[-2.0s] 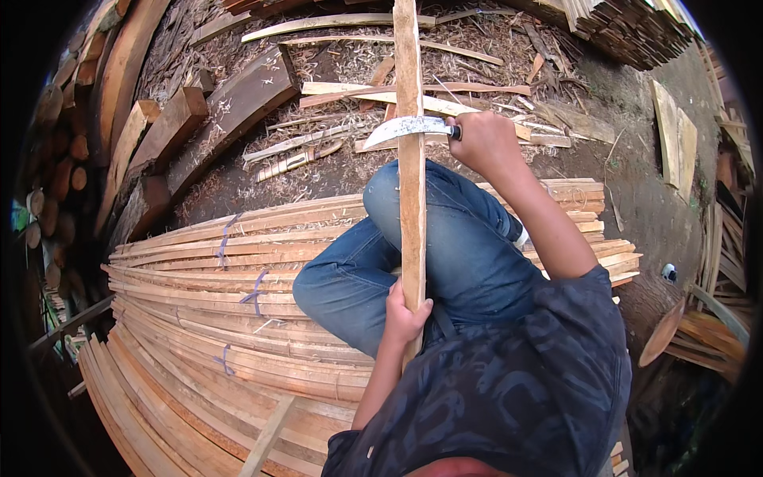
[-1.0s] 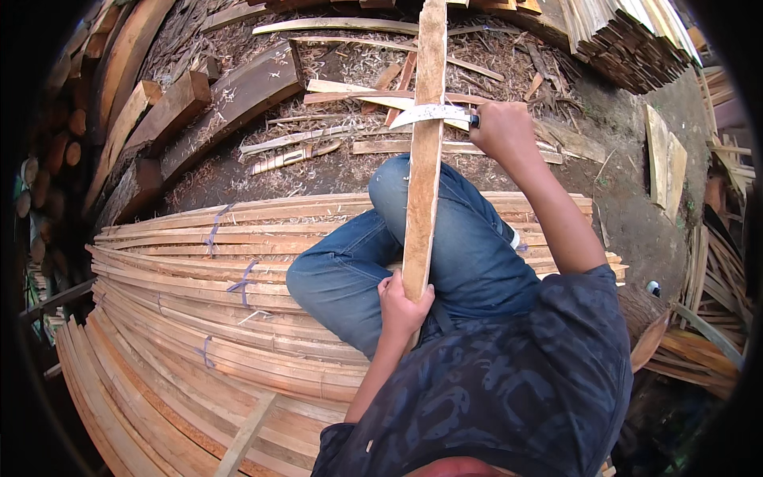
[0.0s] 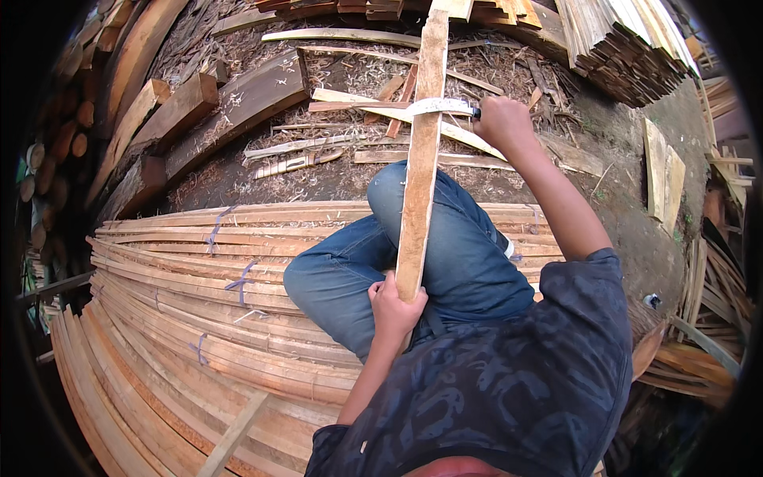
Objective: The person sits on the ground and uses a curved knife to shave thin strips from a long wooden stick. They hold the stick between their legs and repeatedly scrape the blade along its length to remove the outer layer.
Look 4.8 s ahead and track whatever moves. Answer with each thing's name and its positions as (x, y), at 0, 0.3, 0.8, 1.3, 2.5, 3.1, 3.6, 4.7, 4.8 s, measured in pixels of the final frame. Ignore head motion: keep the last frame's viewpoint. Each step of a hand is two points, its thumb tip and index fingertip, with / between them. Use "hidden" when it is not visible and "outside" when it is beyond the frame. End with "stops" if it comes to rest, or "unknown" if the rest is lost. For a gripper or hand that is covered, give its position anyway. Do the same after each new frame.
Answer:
long flat wooden stick: (418, 197) (422, 194) (419, 192) (414, 198) (410, 205) (417, 213) (418, 221) (404, 227) (404, 223)
curved knife with wooden handle: (455, 106) (473, 71) (477, 26) (457, 51) (476, 137) (467, 137) (448, 186) (502, 109) (456, 168)
left hand: (421, 290)/(404, 282) (422, 292)/(406, 283) (423, 291)/(405, 281) (421, 298)/(404, 283) (412, 281)/(412, 278) (422, 277)/(423, 270) (424, 295)/(421, 269) (411, 291)/(413, 277) (409, 296)/(407, 288)
right hand: (482, 118)/(491, 115) (502, 83)/(504, 83) (502, 44)/(508, 42) (484, 67)/(488, 67) (462, 142)/(461, 150) (451, 147)/(452, 152) (463, 212)/(461, 206) (513, 135)/(517, 131) (477, 182)/(481, 173)

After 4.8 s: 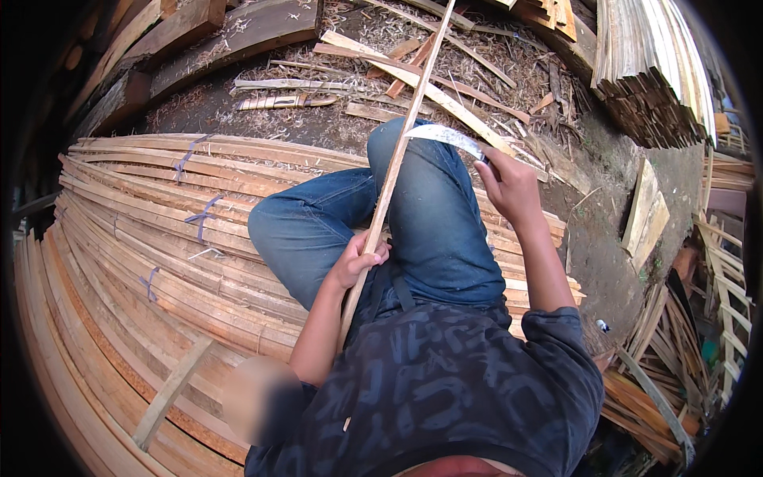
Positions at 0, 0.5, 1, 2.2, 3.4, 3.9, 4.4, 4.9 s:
long flat wooden stick: (390, 182) (387, 183) (396, 176) (391, 169) (399, 164) (407, 175) (405, 167) (407, 176)
curved knife with wooden handle: (461, 141) (428, 138) (466, 128) (426, 112) (479, 68) (445, 160) (483, 78) (476, 130)
left hand: (379, 260)/(377, 251) (382, 260)/(379, 249) (382, 265)/(374, 255) (382, 262)/(382, 242) (389, 263)/(384, 241) (391, 259)/(375, 245) (391, 260)/(370, 248) (399, 264)/(373, 240)
right hand: (479, 161)/(485, 153) (448, 152)/(457, 144) (470, 152)/(484, 152) (442, 120)/(451, 122) (488, 90)/(500, 93) (467, 173)/(478, 176) (501, 103)/(511, 104) (473, 159)/(482, 159)

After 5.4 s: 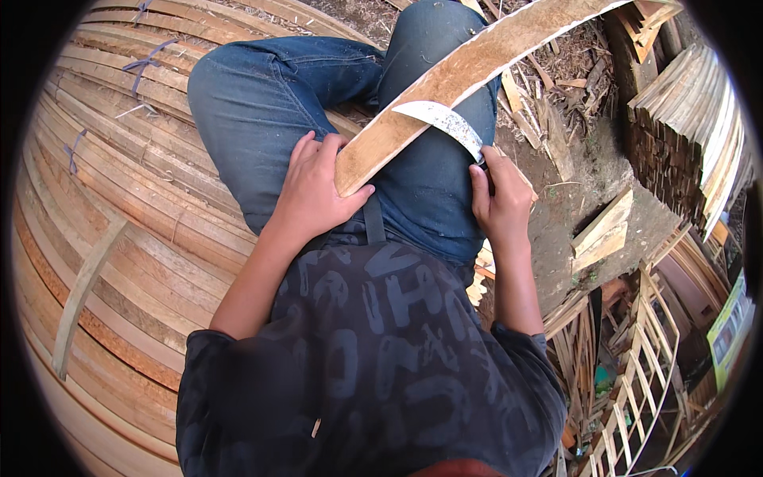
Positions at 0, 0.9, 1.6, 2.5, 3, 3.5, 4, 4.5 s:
long flat wooden stick: (417, 104) (403, 125) (408, 115) (395, 129) (395, 136) (404, 132) (401, 137) (409, 152)
curved knife with wooden handle: (459, 129) (595, 103) (484, 120) (435, 134) (439, 143) (452, 146) (498, 116) (436, 159)
left hand: (368, 187)/(347, 143) (359, 184)/(348, 155) (399, 165)/(384, 105) (345, 179)/(324, 171) (348, 184)/(346, 164) (349, 182)/(347, 168) (350, 181)/(348, 168) (352, 194)/(353, 167)
right hand: (472, 166)/(482, 148) (588, 139)/(596, 132) (487, 157)/(496, 146) (450, 178)/(460, 162) (458, 178)/(468, 161) (471, 184)/(480, 167) (506, 159)/(519, 142) (456, 202)/(467, 184)

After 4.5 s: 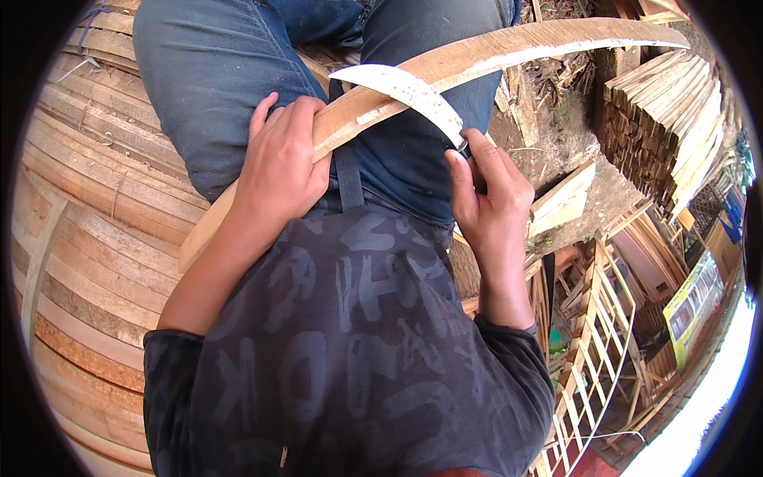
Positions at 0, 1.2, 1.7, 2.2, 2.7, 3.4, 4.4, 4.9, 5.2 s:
long flat wooden stick: (393, 93) (393, 91) (399, 77) (386, 73) stops
curved knife with wooden handle: (430, 103) (511, 103) (477, 123) (482, 93) (449, 99) (458, 71) (519, 84) (487, 72) (468, 76)
left hand: (320, 142)/(324, 108) (342, 137)/(341, 97) (345, 146)/(331, 113) (331, 137)/(323, 102) (323, 136)/(311, 107) (323, 139)/(311, 106) (335, 131)/(319, 99) stops
right hand: (450, 154)/(466, 134) (524, 151)/(540, 136) (479, 174)/(465, 175) (469, 141)/(487, 134) (445, 154)/(454, 152) (442, 141)/(457, 135) (505, 137)/(518, 125) (492, 114)/(509, 120) (476, 114)/(503, 125)

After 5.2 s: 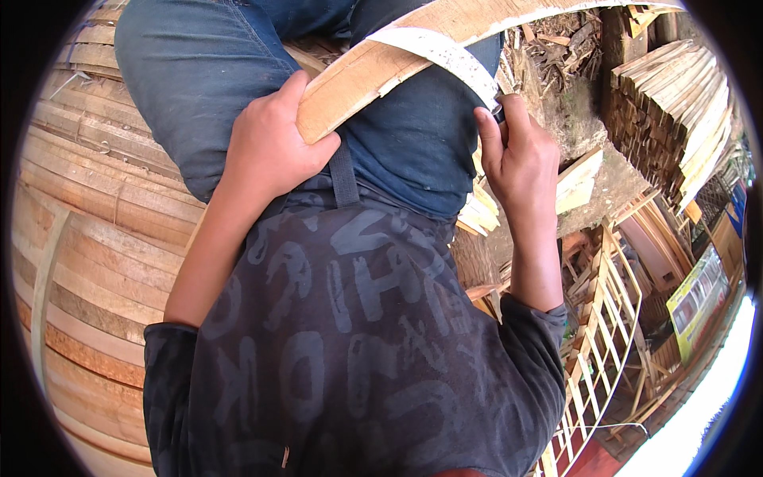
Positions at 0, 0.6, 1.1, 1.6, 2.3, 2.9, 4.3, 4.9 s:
long flat wooden stick: (376, 66) (377, 63) (366, 60) (354, 61) (339, 55) (375, 40) (381, 51) (381, 49)
curved knife with wooden handle: (465, 67) (674, 155) (495, 47) (596, 61) (554, 36) (501, 24) (523, 31) (446, 55)
left hand: (328, 127)/(308, 94) (326, 126)/(309, 96) (320, 130)/(319, 97) (311, 129)/(326, 90) (292, 140)/(298, 113) (305, 131)/(313, 90) (290, 147)/(273, 119) (296, 139)/(281, 114)
right hand: (474, 107)/(503, 119) (650, 164)/(641, 174) (499, 79)/(527, 100) (579, 99)/(584, 103) (554, 76)/(562, 70) (530, 62)/(548, 57) (534, 62)/(555, 66) (490, 82)/(519, 88)

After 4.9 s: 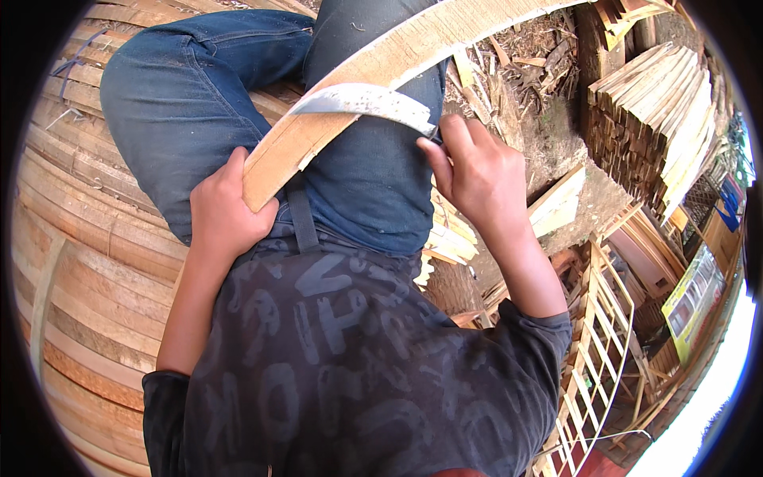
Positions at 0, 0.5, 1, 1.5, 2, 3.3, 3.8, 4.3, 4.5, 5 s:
long flat wooden stick: (336, 101) (335, 103) (342, 100) (338, 102) (335, 101) (331, 103) (338, 100) (337, 102) (336, 103) (314, 103)
curved knife with wooden handle: (393, 105) (455, 68) (491, 56) (488, 64) (447, 84) (649, 125) (585, 90) (555, 82) (643, 170) (484, 66)
left hand: (264, 193)/(248, 170) (269, 192)/(252, 168) (269, 192)/(256, 167) (269, 189)/(256, 168) (270, 189)/(255, 167) (268, 189)/(253, 168) (264, 191)/(255, 166) (267, 191)/(255, 166) (267, 191)/(253, 166) (233, 216)/(216, 191)
right hand: (438, 128)/(468, 130) (466, 115)/(493, 120) (499, 89)/(521, 96) (488, 130)/(487, 140) (445, 148)/(459, 155) (614, 132)/(595, 162) (563, 111)/(556, 143) (526, 116)/(519, 143) (620, 160)/(598, 166) (463, 119)/(478, 104)

